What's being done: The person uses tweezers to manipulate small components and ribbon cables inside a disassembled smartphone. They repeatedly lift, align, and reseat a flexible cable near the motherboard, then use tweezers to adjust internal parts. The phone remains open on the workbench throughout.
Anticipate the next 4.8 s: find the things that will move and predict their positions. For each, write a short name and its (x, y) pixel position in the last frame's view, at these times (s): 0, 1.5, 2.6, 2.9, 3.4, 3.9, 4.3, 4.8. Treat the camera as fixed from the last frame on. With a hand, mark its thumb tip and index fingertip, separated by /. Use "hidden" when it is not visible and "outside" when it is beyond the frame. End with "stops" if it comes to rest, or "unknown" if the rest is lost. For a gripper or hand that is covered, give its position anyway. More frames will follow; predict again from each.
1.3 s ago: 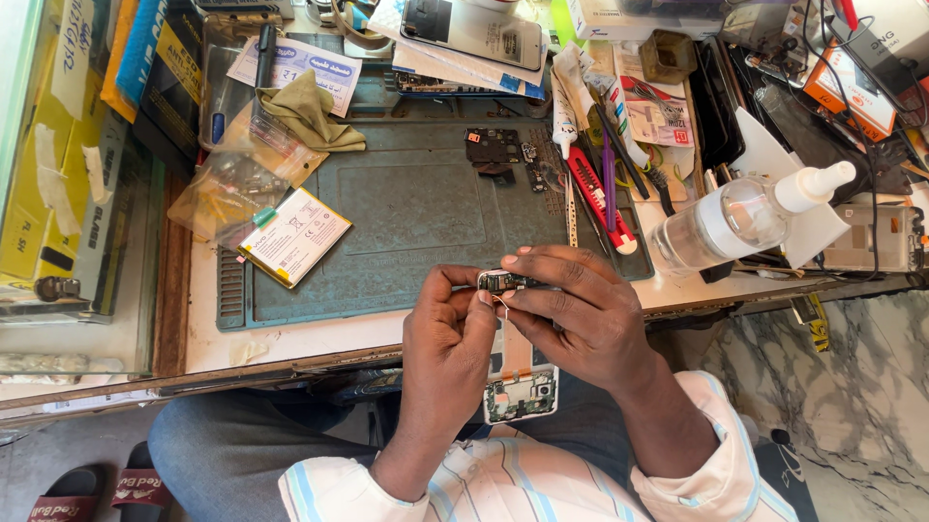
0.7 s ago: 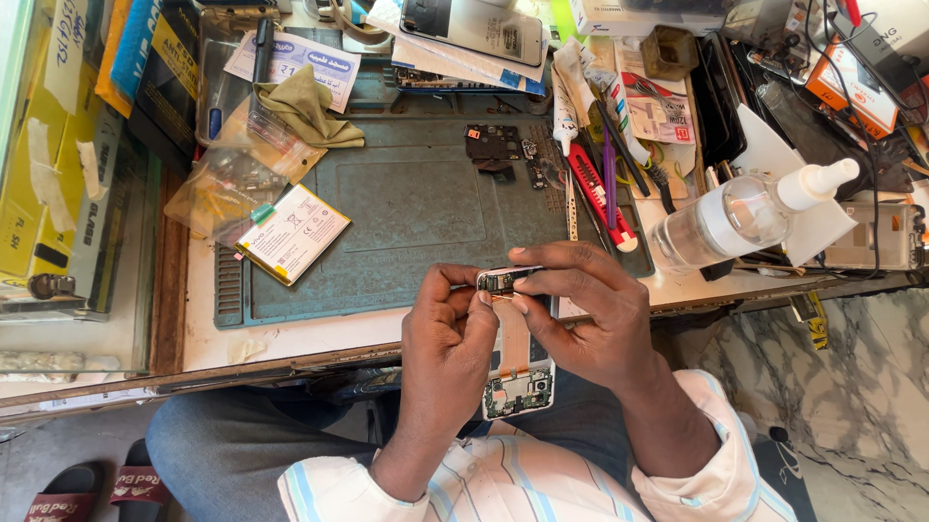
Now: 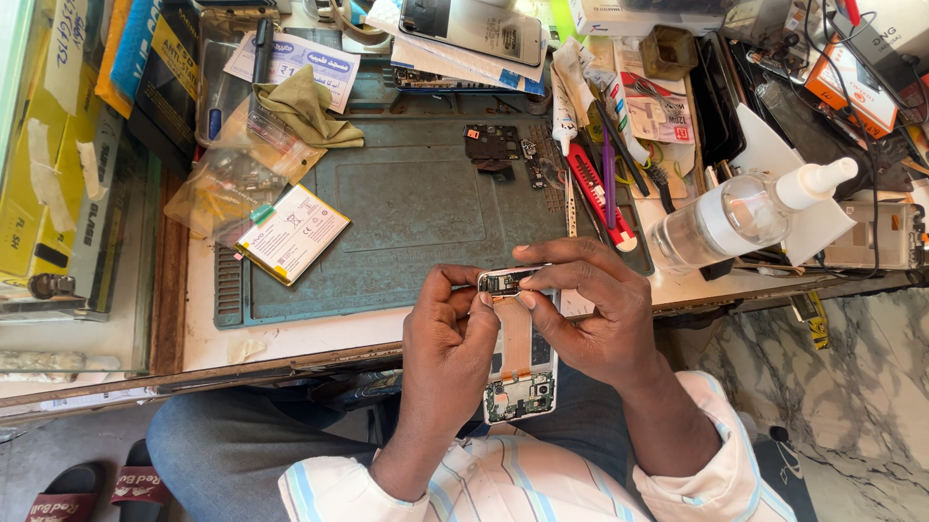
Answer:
right hand: (525, 294)/(531, 281) (529, 294)/(527, 281) (524, 297)/(529, 252) (523, 294)/(532, 253) (517, 293)/(524, 247) (520, 294)/(522, 252) (522, 291)/(523, 258) (516, 301)/(519, 268)

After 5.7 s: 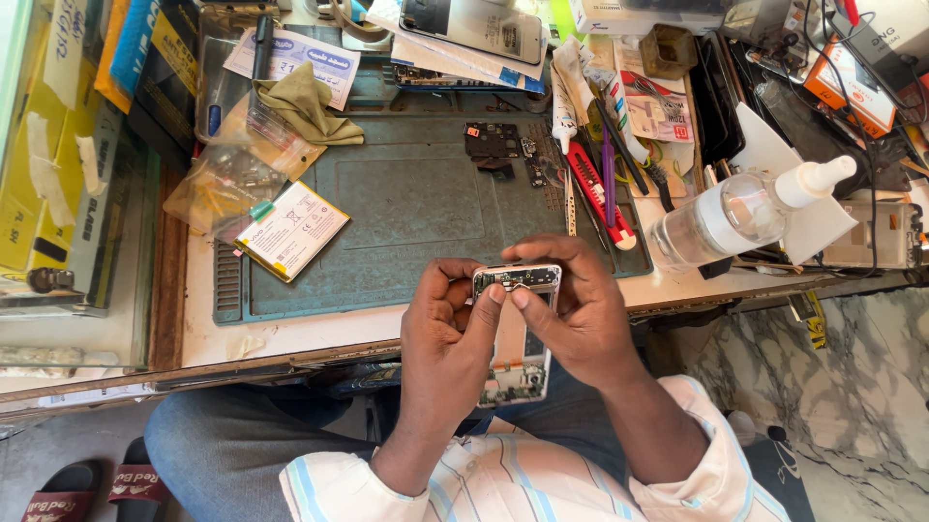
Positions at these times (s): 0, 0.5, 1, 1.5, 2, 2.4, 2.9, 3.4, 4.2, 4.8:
opened white smartphone: (514, 335) (511, 341) (509, 343) (506, 348) (502, 351) (502, 351) (501, 346) (500, 346) (501, 347) (507, 350)
left hand: (496, 290)/(488, 282) (494, 284)/(486, 276) (493, 283)/(486, 272) (488, 281)/(482, 270) (502, 287)/(487, 267) (501, 290)/(491, 269) (499, 286)/(488, 264) (494, 287)/(488, 267) (491, 282)/(486, 271) (486, 285)/(492, 263)
right hand: (519, 297)/(526, 255) (526, 285)/(526, 273) (523, 284)/(523, 273) (515, 283)/(512, 271) (514, 286)/(509, 273) (516, 290)/(512, 275) (517, 291)/(515, 272) (515, 290)/(510, 270) (514, 293)/(511, 270) (513, 292)/(512, 278)

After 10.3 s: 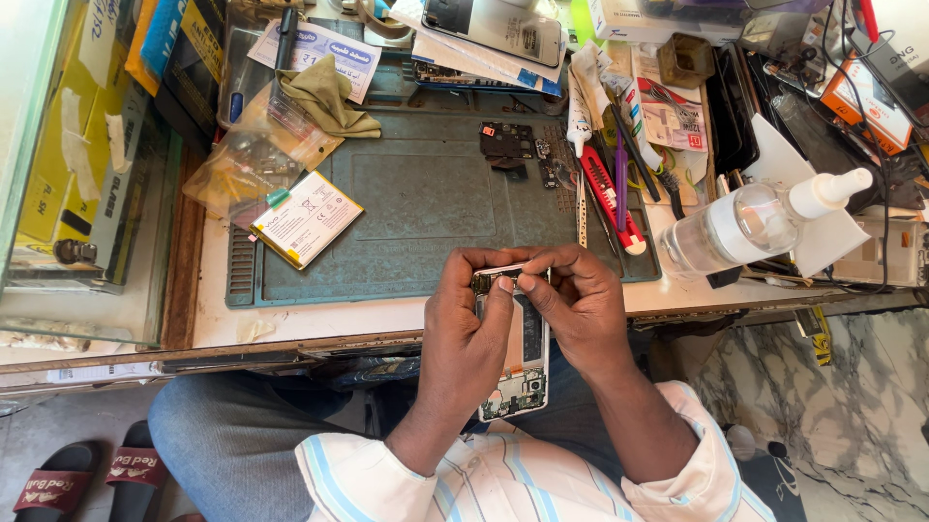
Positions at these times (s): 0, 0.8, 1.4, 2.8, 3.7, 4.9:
opened white smartphone: (512, 341) (518, 340) (518, 343) (511, 375) (442, 221) (448, 232)
perforated metal tweezers: (581, 206) (581, 206) (581, 206) (581, 206) (597, 189) (615, 202)
left hand: (504, 277)/(508, 270) (515, 282)/(514, 270) (502, 277)/(509, 270) (494, 291)/(497, 268) (496, 189)/(495, 164) (476, 274)/(473, 190)
right hand: (525, 282)/(527, 270) (526, 281)/(534, 270) (527, 283)/(525, 268) (524, 304)/(516, 295) (594, 215)/(603, 187) (584, 208)/(587, 200)

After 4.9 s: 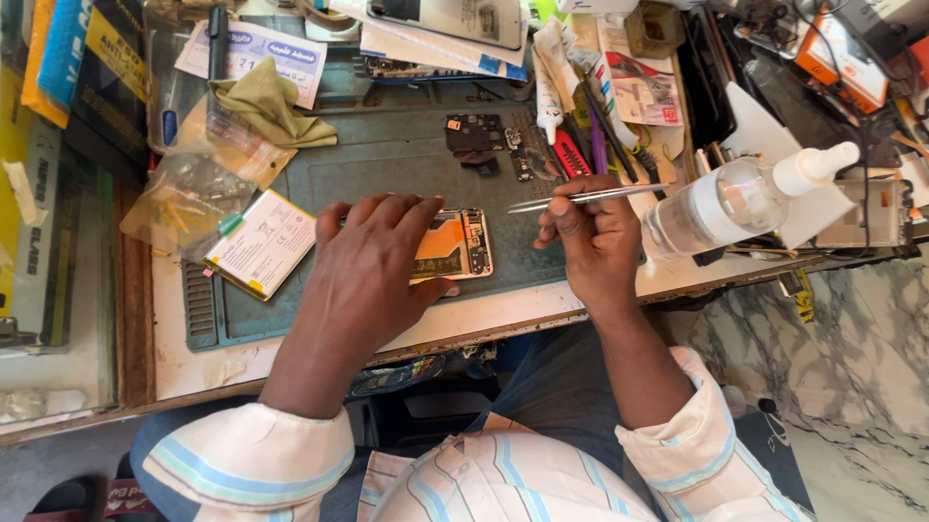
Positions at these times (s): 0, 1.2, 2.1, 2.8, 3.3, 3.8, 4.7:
opened white smartphone: (411, 246) (434, 245) stops
perforated metal tweezers: (588, 197) (581, 231) stops
left hand: (447, 287)/(433, 199) (506, 294)/(487, 230) stops
right hand: (556, 205)/(560, 194) (539, 226)/(541, 220) (531, 233)/(527, 224) stops

